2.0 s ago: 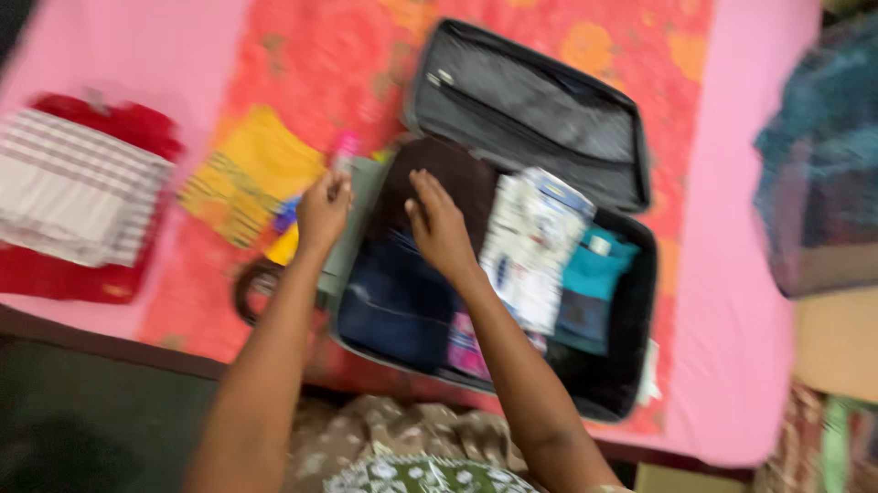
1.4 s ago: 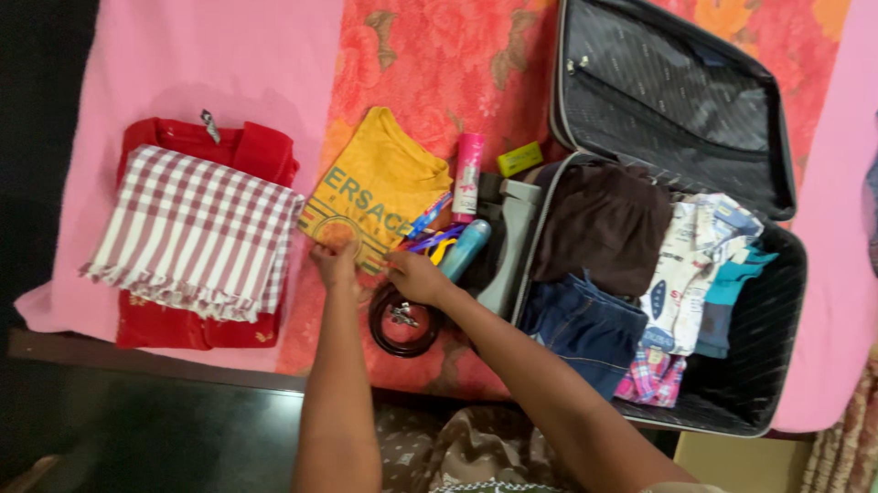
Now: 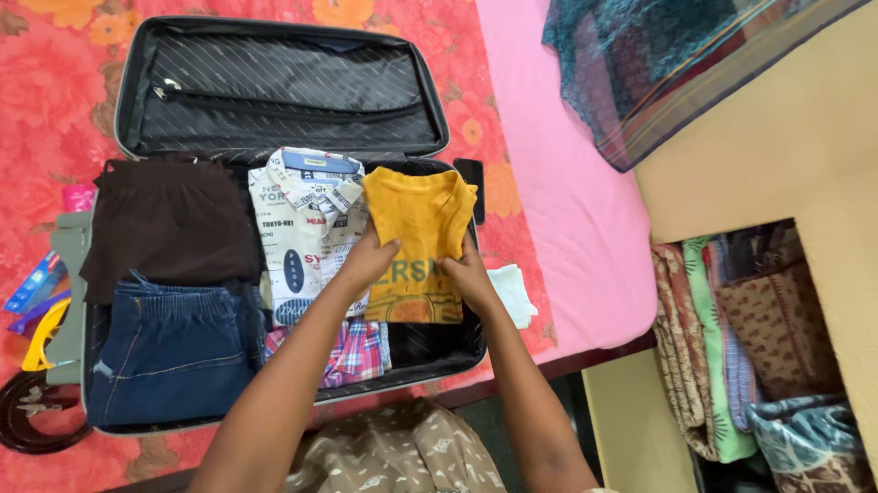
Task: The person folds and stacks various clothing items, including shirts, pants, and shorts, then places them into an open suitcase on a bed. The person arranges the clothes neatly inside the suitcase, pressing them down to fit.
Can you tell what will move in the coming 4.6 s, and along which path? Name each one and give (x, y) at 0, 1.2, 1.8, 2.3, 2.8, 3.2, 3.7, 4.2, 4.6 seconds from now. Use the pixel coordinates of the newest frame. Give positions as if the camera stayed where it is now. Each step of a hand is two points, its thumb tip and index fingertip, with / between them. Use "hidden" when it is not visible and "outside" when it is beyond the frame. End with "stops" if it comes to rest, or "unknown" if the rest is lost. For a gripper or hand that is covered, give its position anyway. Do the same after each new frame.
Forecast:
yellow printed T-shirt: (417, 244) (411, 219) (413, 224) (410, 226) (437, 231) stops
maroon and white checked towel: outside outside outside outside outside outside outside outside (61, 308)
left hand: (400, 241)/(390, 211) (399, 217)/(382, 185) (424, 287)/(410, 250) (407, 288)/(407, 259) (116, 318)/(96, 297) outside outside outside (30, 385)/(98, 288)
right hand: (442, 263)/(451, 218) (404, 223)/(426, 179) (427, 290)/(443, 256) (413, 278)/(418, 253) (170, 303)/(150, 277) outside outside outside (166, 365)/(169, 309)

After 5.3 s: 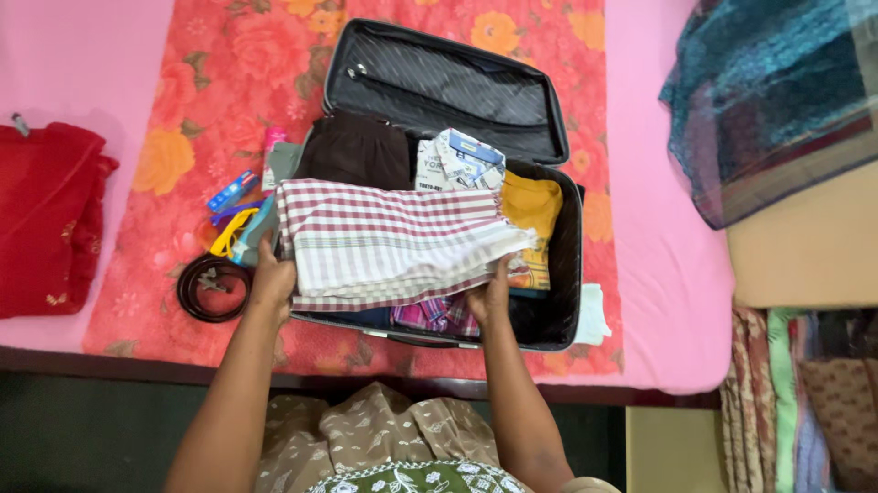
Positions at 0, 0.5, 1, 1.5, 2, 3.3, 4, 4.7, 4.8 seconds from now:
maroon and white checked towel: (395, 244) (393, 241) (405, 226) (406, 241) (411, 241) (397, 202) (351, 213) (348, 229) (348, 233)
left hand: (302, 256)/(279, 229) (318, 254)/(277, 200) (428, 294)/(432, 256) (403, 306)/(428, 268) (415, 304)/(424, 271) (448, 213)/(431, 190) (324, 219)/(315, 187) (326, 253)/(273, 237) (322, 261)/(273, 244)
right hand: (513, 255)/(488, 242) (489, 245)/(496, 231) (503, 260)/(509, 253) (509, 288)/(504, 283) (523, 289)/(510, 288) (461, 205)/(448, 204) (362, 245)/(365, 204) (332, 270)/(327, 229) (332, 268)/(327, 228)

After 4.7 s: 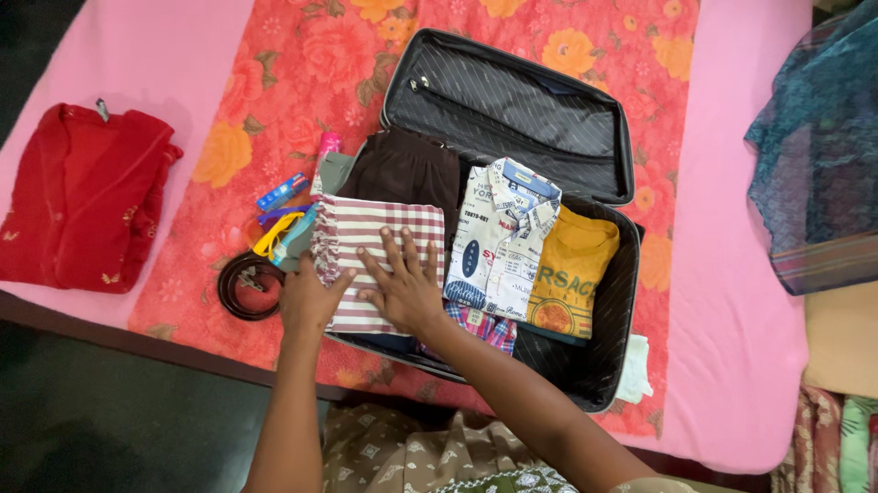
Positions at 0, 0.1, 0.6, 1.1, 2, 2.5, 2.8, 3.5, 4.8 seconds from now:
maroon and white checked towel: (379, 260) (378, 263) (404, 265) (623, 271) (639, 274) (619, 253) (621, 249) (589, 245) (616, 236)
left hand: (357, 274)/(308, 251) (352, 280)/(307, 257) (367, 268)/(325, 228) (562, 278)/(511, 193) (576, 266)/(590, 218) (548, 262)/(572, 221) (563, 268)/(579, 233) (550, 244)/(542, 231) (518, 226)/(505, 186)
right hand: (359, 292)/(360, 250) (360, 291)/(360, 250) (381, 350)/(396, 284) (639, 296)/(647, 261) (648, 279)/(682, 258) (627, 267)/(644, 233) (622, 271)/(628, 233) (591, 257)/(603, 231) (527, 234)/(540, 213)

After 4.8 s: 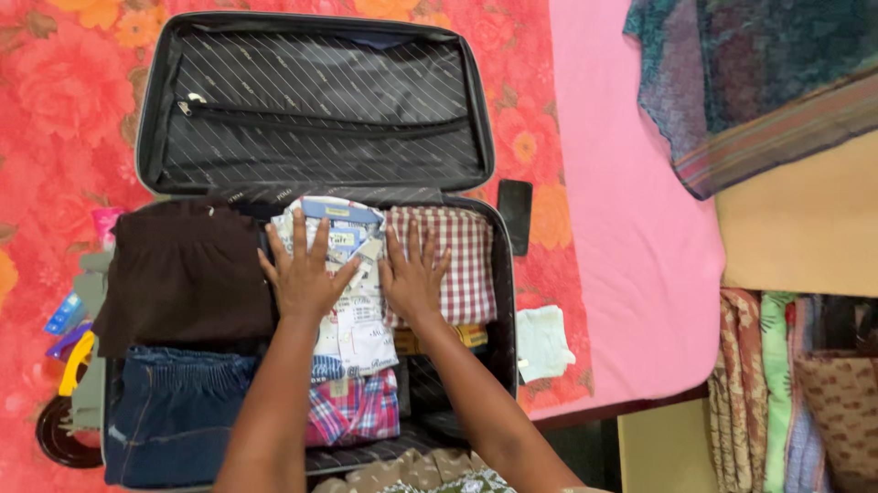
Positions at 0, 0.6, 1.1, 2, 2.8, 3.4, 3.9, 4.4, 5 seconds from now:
small pale mint cloth: (543, 344) (543, 344) (556, 339) (576, 291) (394, 328) (430, 261) (428, 262) (421, 258) (431, 268)
left hand: (357, 263)/(326, 219) (356, 261)/(327, 220) (479, 309)/(469, 270) (561, 351)/(553, 308) (368, 345)/(343, 317) (394, 300)/(401, 263) (418, 303)/(403, 243) (414, 296)/(400, 241) (317, 364)/(317, 338)
right hand: (379, 260)/(389, 227) (382, 267)/(391, 229) (551, 322)/(550, 307) (594, 315)/(600, 296) (416, 342)/(416, 314) (458, 266)/(482, 227) (416, 269)/(436, 231) (410, 263)/(429, 227) (388, 280)/(401, 240)

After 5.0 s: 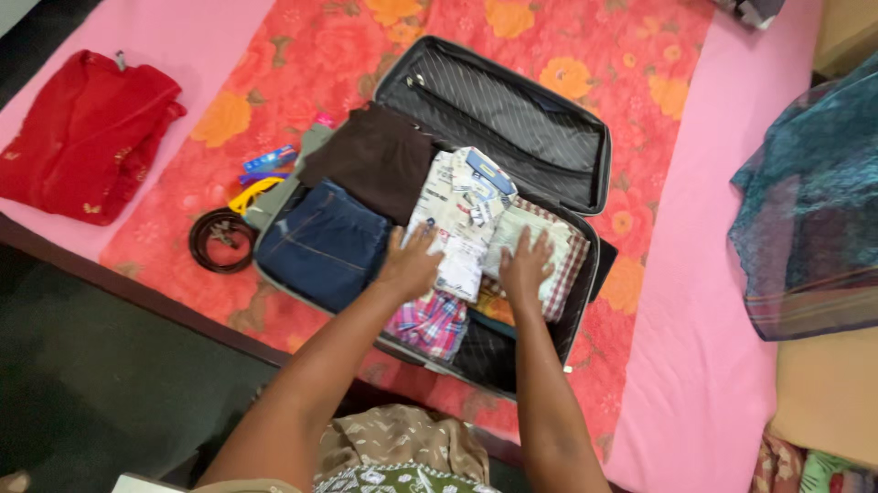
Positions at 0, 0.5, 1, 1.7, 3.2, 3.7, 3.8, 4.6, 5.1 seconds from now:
red cardigan: (89, 137) (89, 137) (89, 137) (165, 177) (305, 317) (430, 405) (461, 374) (459, 250) (476, 250)
left hand: (433, 273)/(441, 256) (194, 306)/(186, 281) (125, 272)/(117, 248) (115, 173)/(100, 157) (267, 259)/(300, 278) (419, 341)/(439, 334) (443, 317)/(458, 304) (427, 212)/(426, 176) (480, 217)/(476, 182)
right hand: (501, 250)/(526, 225) (229, 265)/(223, 231) (162, 238)/(160, 216) (212, 208)/(237, 208) (361, 339)/(385, 330) (496, 434)/(501, 427) (518, 406)/(529, 405) (508, 253)/(528, 253) (474, 203)/(506, 176)

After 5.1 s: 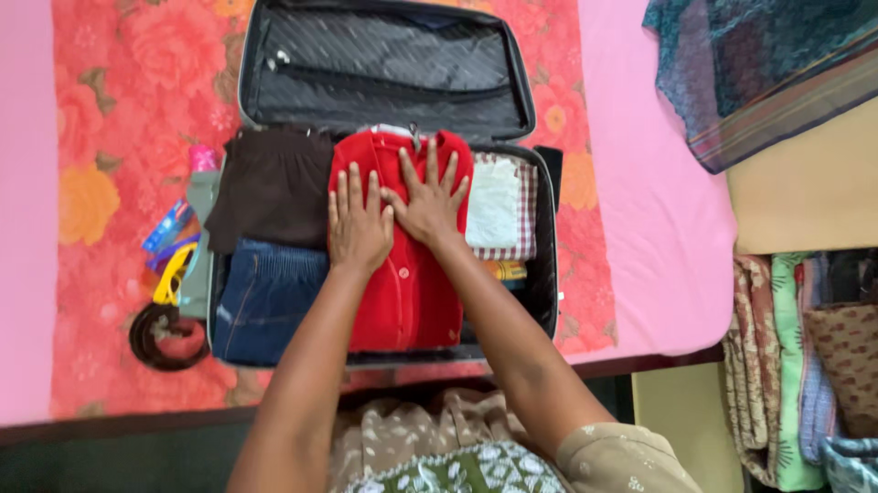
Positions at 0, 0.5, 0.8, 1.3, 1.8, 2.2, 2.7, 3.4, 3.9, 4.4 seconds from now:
left hand: (391, 211)/(371, 173) (388, 225)/(371, 191) (387, 221)/(366, 187) (385, 215)/(358, 187) (432, 286)/(377, 245) (413, 277)/(366, 237) (408, 277)/(365, 236) (430, 349)/(374, 285) (404, 287)/(370, 258) (402, 259)/(378, 223)
right hand: (379, 194)/(400, 150) (386, 203)/(401, 164) (384, 197)/(399, 161) (382, 194)/(399, 153) (352, 218)/(351, 166) (339, 184)/(334, 138) (353, 185)/(355, 147) (400, 280)/(419, 240) (406, 240)/(431, 197) (376, 207)/(392, 165)

